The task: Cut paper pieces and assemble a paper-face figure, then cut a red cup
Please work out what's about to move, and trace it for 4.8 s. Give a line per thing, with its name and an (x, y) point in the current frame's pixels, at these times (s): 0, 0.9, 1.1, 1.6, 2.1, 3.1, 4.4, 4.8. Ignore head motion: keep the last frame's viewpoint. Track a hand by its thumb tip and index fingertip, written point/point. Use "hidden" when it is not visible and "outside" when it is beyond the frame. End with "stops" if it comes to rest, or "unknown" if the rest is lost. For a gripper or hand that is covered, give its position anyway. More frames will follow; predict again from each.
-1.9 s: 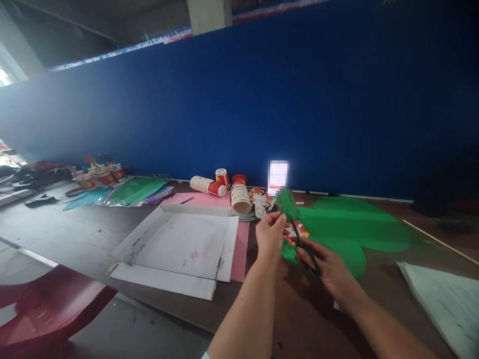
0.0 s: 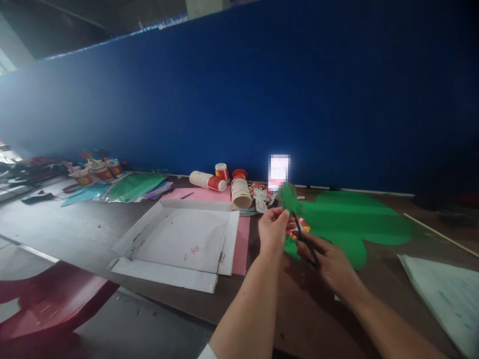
black-handled scissors: (302, 234) (301, 235) (301, 234) (303, 235) (303, 235) (304, 235) (309, 232) (344, 222)
small green paper piece: (289, 197) (288, 198) (289, 198) (290, 199) (291, 199) (294, 200) (295, 199) (332, 182)
right hand: (296, 243)/(291, 232) (295, 244)/(291, 232) (296, 243)/(291, 230) (298, 242)/(292, 230) (299, 241)/(292, 230) (299, 240)/(293, 231) (304, 239)/(298, 227) (335, 229)/(334, 218)

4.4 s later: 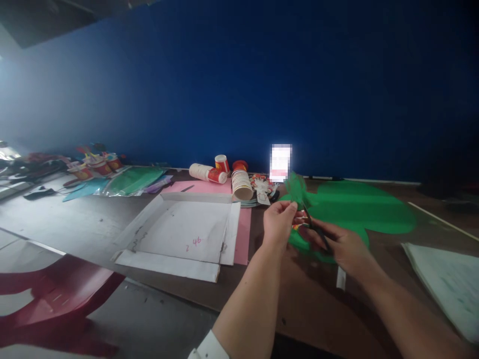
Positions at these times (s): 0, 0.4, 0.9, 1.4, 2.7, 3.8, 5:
black-handled scissors: (311, 222) (348, 211) (316, 228) stops
small green paper piece: (297, 189) (337, 171) (298, 190) stops
right hand: (307, 229)/(300, 217) (338, 219)/(337, 207) (313, 232)/(305, 220) (310, 232)/(301, 220) stops

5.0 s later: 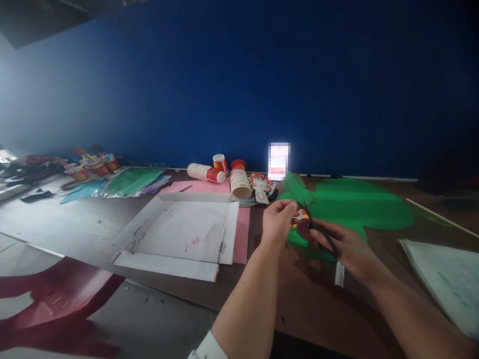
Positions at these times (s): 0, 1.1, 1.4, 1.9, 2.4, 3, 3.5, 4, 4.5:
black-handled scissors: (313, 223) (311, 224) (311, 224) (310, 225) (323, 220) (337, 215) (339, 215) (343, 209) (337, 211)
small green paper piece: (295, 188) (293, 187) (293, 187) (289, 186) (281, 188) (282, 191) (289, 193) (303, 200) (310, 204)
left hand: (299, 201)/(296, 206) (297, 199)/(298, 199) (296, 199)/(298, 200) (292, 198)/(293, 199) (282, 198)/(285, 199) (283, 202)/(285, 205) (289, 206)/(291, 207) (298, 210)/(299, 213) (304, 213)/(305, 216)

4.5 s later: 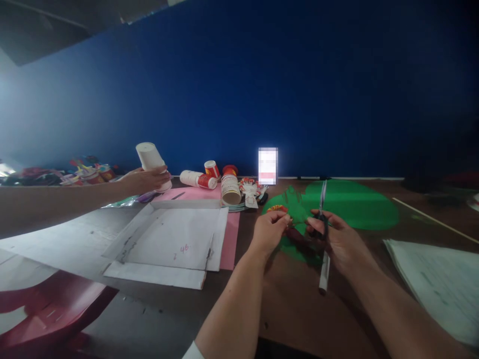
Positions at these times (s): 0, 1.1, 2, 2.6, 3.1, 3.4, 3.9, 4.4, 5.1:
black-handled scissors: (320, 213) (323, 215) (317, 217) (298, 228) stops
small green paper piece: (295, 207) (296, 207) (286, 202) (275, 196) stops
left hand: (289, 216)/(291, 219) (300, 220)/(295, 225) (293, 213)/(286, 219) (282, 205)/(276, 211) stops
right hand: (306, 217)/(312, 211) (306, 217)/(313, 211) (303, 220)/(307, 213) (292, 231)/(289, 227) (290, 235)/(288, 228) (288, 236)/(287, 225) (290, 232)/(287, 224) stops

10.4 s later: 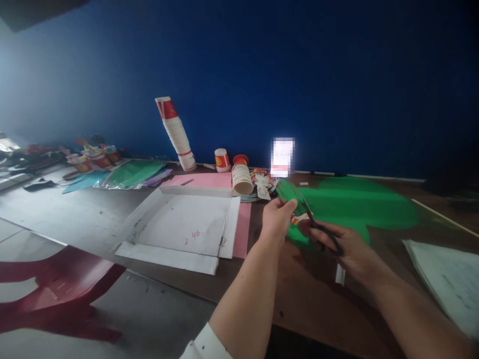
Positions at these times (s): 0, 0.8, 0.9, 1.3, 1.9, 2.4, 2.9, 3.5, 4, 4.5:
small green paper piece: (289, 192) (290, 193) (290, 194) (289, 195) (291, 198) (294, 200) (292, 201) (293, 202) stops
left hand: (299, 198)/(291, 209) (299, 200)/(294, 208) (299, 200)/(294, 208) (300, 199)/(294, 206) (300, 202)/(295, 205) (304, 203)/(300, 207) (305, 205)/(304, 207) (308, 206)/(305, 207) (310, 205)/(306, 209) (312, 205)/(307, 207)
right hand: (308, 228)/(299, 221) (310, 228)/(301, 222) (310, 229)/(300, 222) (309, 229)/(300, 221) (311, 229)/(301, 221) (312, 230)/(303, 228) (312, 227)/(301, 222) (312, 225)/(308, 233) (315, 226)/(308, 230) (312, 225)/(306, 227)

